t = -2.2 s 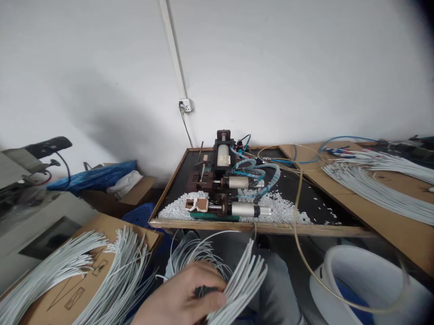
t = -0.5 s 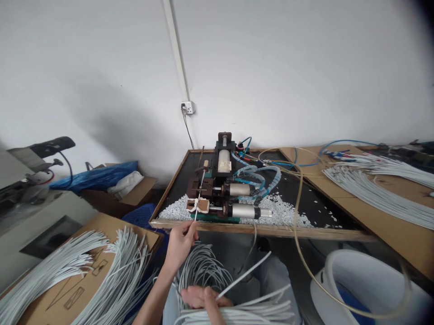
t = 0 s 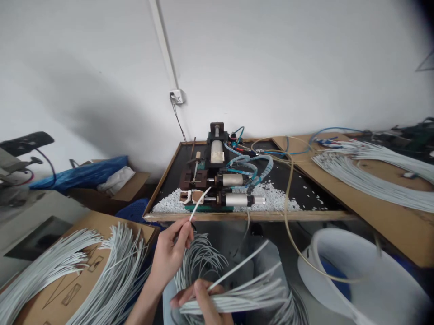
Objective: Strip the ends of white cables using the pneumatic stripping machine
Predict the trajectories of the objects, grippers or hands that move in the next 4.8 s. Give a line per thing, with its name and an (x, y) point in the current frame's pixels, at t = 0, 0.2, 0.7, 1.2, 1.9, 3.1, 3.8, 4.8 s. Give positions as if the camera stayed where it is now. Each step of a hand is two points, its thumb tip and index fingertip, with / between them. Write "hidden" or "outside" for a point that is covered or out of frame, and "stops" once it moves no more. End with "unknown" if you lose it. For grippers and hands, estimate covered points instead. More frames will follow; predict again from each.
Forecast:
bundle of white cables: (234, 299) (233, 301) (230, 295) (229, 296) (230, 300) (230, 289) (229, 289) (232, 293)
single white cable: (188, 224) (216, 252) hidden hidden hidden hidden hidden hidden
single white cable: (231, 272) (222, 273) (189, 215) (186, 216) (186, 216) hidden hidden hidden
single white cable: hidden hidden hidden hidden hidden (193, 228) (181, 238) (177, 233)
left hand: (190, 223)/(198, 217) (221, 258)/(232, 264) (194, 212)/(196, 224) (191, 215)/(190, 232) (190, 214)/(192, 210) (200, 223)/(204, 231) (185, 232)/(189, 242) (177, 233)/(180, 239)
right hand: (197, 275)/(177, 304) (183, 291)/(172, 313) (202, 267)/(188, 262) (203, 269)/(186, 268) (200, 272)/(184, 296) (204, 266)/(184, 266) (207, 267)/(185, 267) (208, 263)/(190, 257)

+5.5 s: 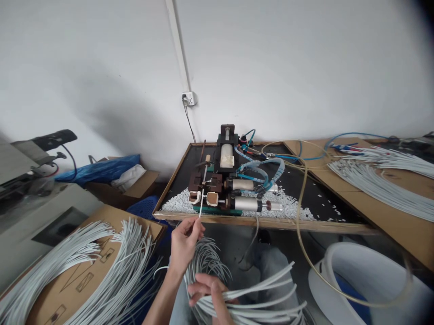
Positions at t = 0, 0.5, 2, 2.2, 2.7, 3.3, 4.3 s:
bundle of white cables: (241, 309) (241, 303) hidden (238, 296) (244, 303) stops
single white cable: hidden hidden (213, 244) (214, 245) (195, 214) stops
left hand: (201, 220)/(202, 223) (201, 213)/(203, 215) (217, 246)/(216, 262) (219, 246)/(214, 260) (199, 212)/(199, 218) (200, 208)/(201, 216) (199, 211)/(200, 214)

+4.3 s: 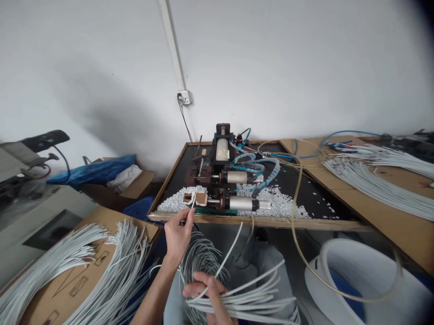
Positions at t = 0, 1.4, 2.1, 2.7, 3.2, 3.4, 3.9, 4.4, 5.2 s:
bundle of white cables: (237, 302) (238, 307) (249, 301) (236, 298) (229, 304) (228, 305) (226, 306) (227, 305) (231, 308)
single white cable: (190, 213) (186, 243) (191, 267) (184, 311) (181, 307) (180, 309) (179, 310) (180, 308) (183, 306)
left hand: (193, 211)/(194, 214) (186, 246)/(192, 257) (190, 274)/(192, 280) (179, 310)/(186, 297) (182, 307)/(188, 290) (181, 309)/(187, 295) (179, 311)/(183, 300) (179, 311)/(183, 301) (183, 312)/(189, 295)
right hand: (212, 274)/(194, 275) (210, 277)/(190, 283) (216, 271)/(198, 272) (192, 292)/(187, 299) (180, 306)/(182, 324) (178, 309)/outside (177, 309)/outside (177, 311)/(182, 324) (183, 307)/outside

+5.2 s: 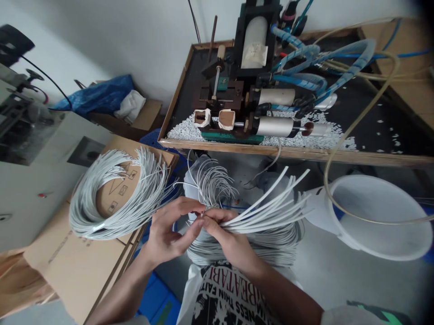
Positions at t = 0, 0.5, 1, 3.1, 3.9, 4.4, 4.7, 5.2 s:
bundle of white cables: (250, 223) (254, 213) (257, 207) hidden hidden (264, 202) (264, 196) (262, 202)
single white cable: (200, 217) (204, 216) (195, 157) hidden hidden (215, 190) (200, 188) (197, 155)
left hand: (201, 220)/(206, 211) (200, 216)/(203, 204) (194, 158)/(202, 173) unknown
right hand: (201, 218)/(203, 231) (211, 204)/(205, 213) (224, 193)/(213, 194) unknown

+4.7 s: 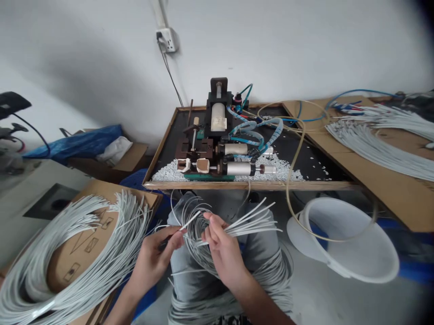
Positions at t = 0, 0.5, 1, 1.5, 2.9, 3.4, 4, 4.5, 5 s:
single white cable: (183, 228) (180, 196) (188, 181) (191, 179) (186, 176) (187, 175) (185, 175) (185, 175) (195, 191)
left hand: (181, 235)/(187, 232) (180, 193)/(191, 203) (191, 180)/(196, 183) (193, 178)/(198, 183) (188, 175)/(192, 184) (188, 175)/(192, 181) (188, 174)/(192, 183) (188, 174)/(193, 181) (194, 193)/(198, 189)
right hand: (213, 215)/(204, 216) (211, 220)/(204, 224) (211, 223)/(202, 226) (211, 223)/(202, 226) (211, 224)/(202, 226) (212, 223)/(202, 225) (212, 223)/(202, 225) (212, 223)/(202, 226) (214, 217)/(203, 219)

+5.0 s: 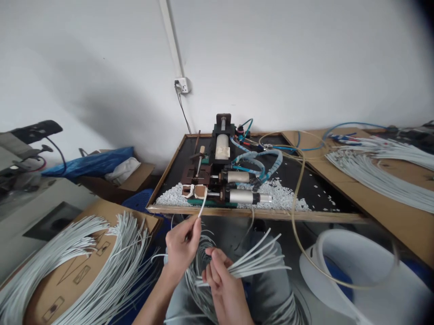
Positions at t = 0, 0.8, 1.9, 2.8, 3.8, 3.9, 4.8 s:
bundle of white cables: (243, 267) (241, 274) (235, 278) (234, 269) (236, 272) (236, 272) (238, 317)
single white cable: (199, 218) (196, 287) (191, 301) (202, 300) (194, 300) (194, 300) (194, 242)
left hand: (197, 221)/(201, 216) (186, 268)/(192, 252) (191, 267)/(193, 274) (206, 266)/(203, 285) (195, 273)/(202, 275) (194, 275)/(202, 275) (198, 249)/(204, 235)
right hand: (216, 249)/(206, 250) (206, 266)/(200, 278) (193, 282)/(191, 285) (201, 279)/(200, 294) (193, 289)/(200, 293) (193, 289)/(201, 293) (200, 291)/(192, 315)

